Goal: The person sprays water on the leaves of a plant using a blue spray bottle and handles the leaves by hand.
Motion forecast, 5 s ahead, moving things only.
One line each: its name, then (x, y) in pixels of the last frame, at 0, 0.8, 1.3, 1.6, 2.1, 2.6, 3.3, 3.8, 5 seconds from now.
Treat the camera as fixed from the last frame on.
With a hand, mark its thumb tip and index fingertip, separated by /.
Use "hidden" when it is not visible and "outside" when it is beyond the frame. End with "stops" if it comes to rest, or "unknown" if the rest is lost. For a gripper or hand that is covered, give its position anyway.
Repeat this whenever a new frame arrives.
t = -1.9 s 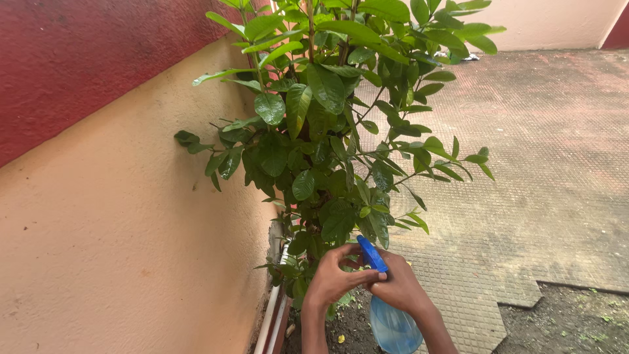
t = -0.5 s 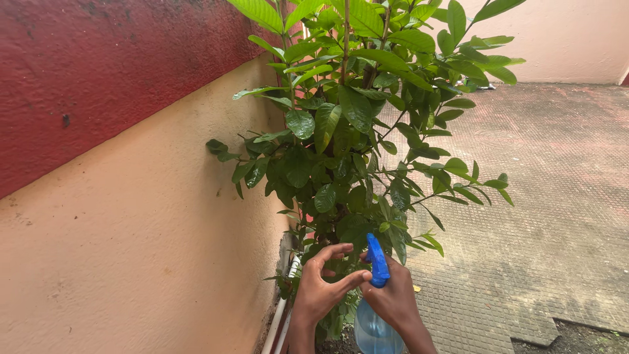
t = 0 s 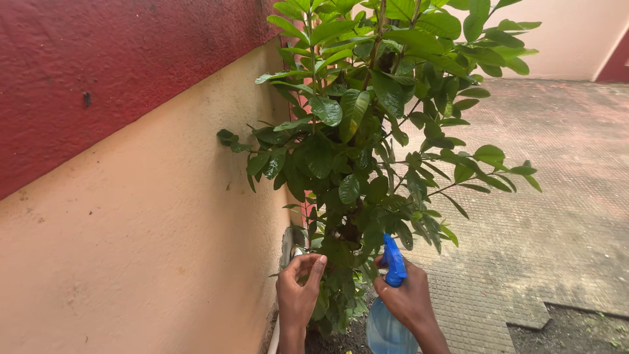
blue spray bottle: (392, 307) (370, 285) (386, 294) (378, 292) (354, 266) (345, 272) (344, 277) (338, 268) (365, 254)
left hand: (323, 258)/(321, 259) (309, 238)/(309, 241) (317, 237)/(319, 240) (317, 232)/(319, 234) (305, 209)/(309, 211) (298, 205)/(300, 206) (308, 209)/(311, 206) (340, 247)/(336, 220) (333, 222)/(326, 210)
right hand: (380, 281)/(377, 264) (356, 268)/(347, 246) (371, 283)/(361, 266) (364, 276)/(355, 254) (347, 246)/(342, 227) (334, 249)/(330, 234) (333, 257)/(327, 243) (330, 246)/(333, 224) (352, 233)/(348, 218)

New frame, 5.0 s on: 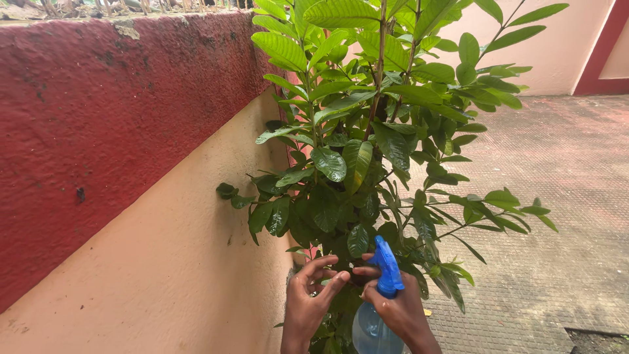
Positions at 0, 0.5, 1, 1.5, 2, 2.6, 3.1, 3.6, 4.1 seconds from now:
blue spray bottle: (381, 307) (403, 314) (408, 328) (409, 322) (400, 317) (415, 288) (406, 280) (402, 278) (391, 277)
left hand: (345, 276)/(336, 261) (340, 274)/(340, 274) (348, 286)/(348, 286) (349, 271)/(351, 274) (348, 252)/(352, 245) (386, 239)/(381, 237) (373, 231)/(369, 229) (358, 226)/(354, 231) (337, 240)/(331, 252)
right hand: (366, 284)/(359, 268) (390, 296)/(382, 267) (393, 310)/(381, 275) (391, 298)/(387, 287) (385, 292)/(388, 275) (401, 286)/(401, 276) (394, 282)/(391, 275) (388, 266)/(388, 265) (377, 274)/(369, 254)

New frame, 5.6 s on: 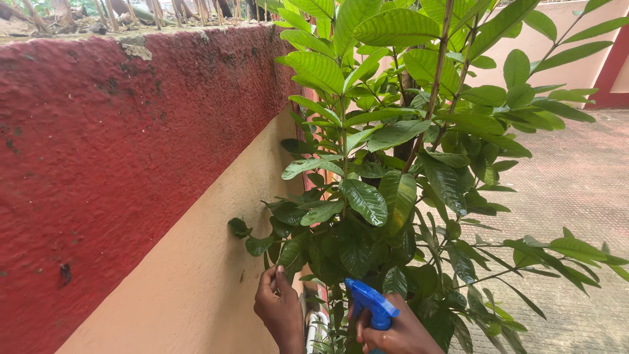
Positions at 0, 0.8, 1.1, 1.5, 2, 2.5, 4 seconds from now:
blue spray bottle: (377, 317) (382, 323) (377, 328) (378, 331) (384, 331) (408, 336) (364, 289)
left hand: (279, 268)/(282, 268) (288, 275)/(292, 277) (285, 279)/(290, 280) (284, 278)/(292, 283) (286, 279)/(292, 282) (305, 281)/(309, 280) (369, 326)/(327, 242)
right hand: (364, 332)/(352, 321) (374, 340)/(360, 330) (370, 348)/(359, 339) (369, 347)/(359, 343) (374, 349)/(355, 329) (391, 333)/(373, 303) (353, 255)/(359, 244)

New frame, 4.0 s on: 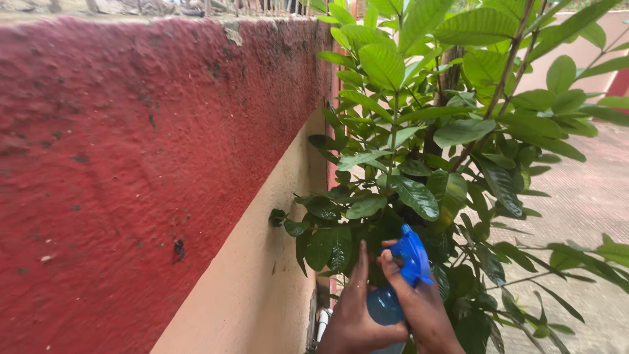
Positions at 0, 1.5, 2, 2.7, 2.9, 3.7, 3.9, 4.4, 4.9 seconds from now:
blue spray bottle: (396, 291) (340, 340) (337, 339) (339, 337) (337, 339) (341, 339) (350, 340) (348, 351) (351, 347)
left hand: (405, 327)/(357, 243) (335, 298)/(327, 279) (340, 293)/(335, 278) (337, 295)/(334, 279) (335, 295)/(332, 278) (339, 297)/(341, 281) (355, 301)/(358, 282) (350, 314)/(360, 300) (355, 311)/(365, 293)
right hand: (386, 257)/(389, 247) (378, 297)/(368, 284) (383, 268)/(372, 265) (369, 221)/(357, 238) (358, 233)/(356, 235) (373, 251)/(373, 250) (376, 252)/(376, 251) (373, 251)/(373, 250) (372, 252)/(370, 253)

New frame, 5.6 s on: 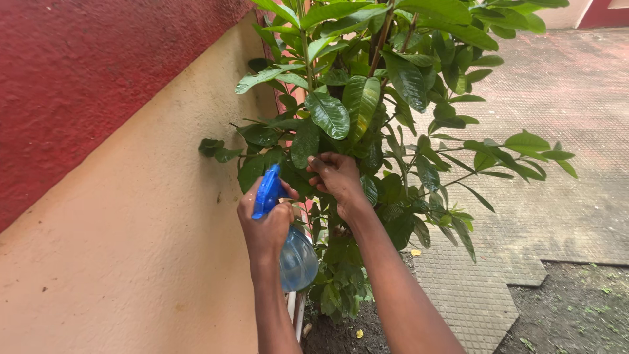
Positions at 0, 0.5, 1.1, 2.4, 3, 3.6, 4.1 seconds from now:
blue spray bottle: (288, 238) (288, 239) (294, 238) (393, 237) (395, 248) (390, 250) (389, 229)
left hand: (282, 203)/(288, 189) (281, 206)/(284, 191) (286, 200)/(291, 189) (389, 183)/(366, 169) (356, 190)/(352, 189) (338, 196)/(335, 195) (363, 199)/(369, 220)
right hand: (311, 159)/(313, 161) (312, 159)/(313, 161) (324, 169)/(319, 167) (384, 206)/(386, 198) (392, 217)/(385, 202) (387, 221)/(376, 208) (393, 202)/(384, 181)

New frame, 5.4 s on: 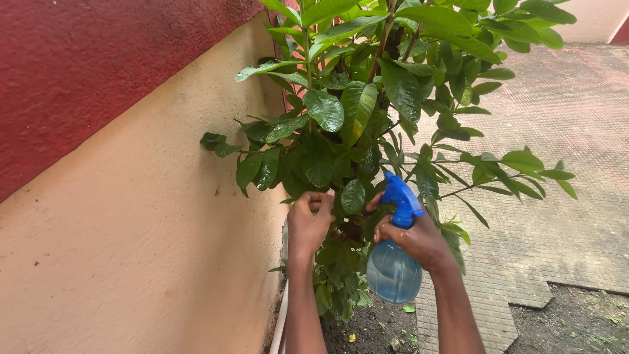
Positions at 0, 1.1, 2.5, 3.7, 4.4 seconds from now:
blue spray bottle: (397, 244) (437, 164) (495, 125) (496, 128) (490, 118)
left hand: (331, 193)/(325, 201) (367, 74)/(349, 54) (394, 34)/(396, 30) stops
right hand: (381, 228)/(376, 201) (415, 144)/(406, 96) (471, 99)/(454, 66) (461, 104)/(439, 67) (446, 95)/(419, 63)

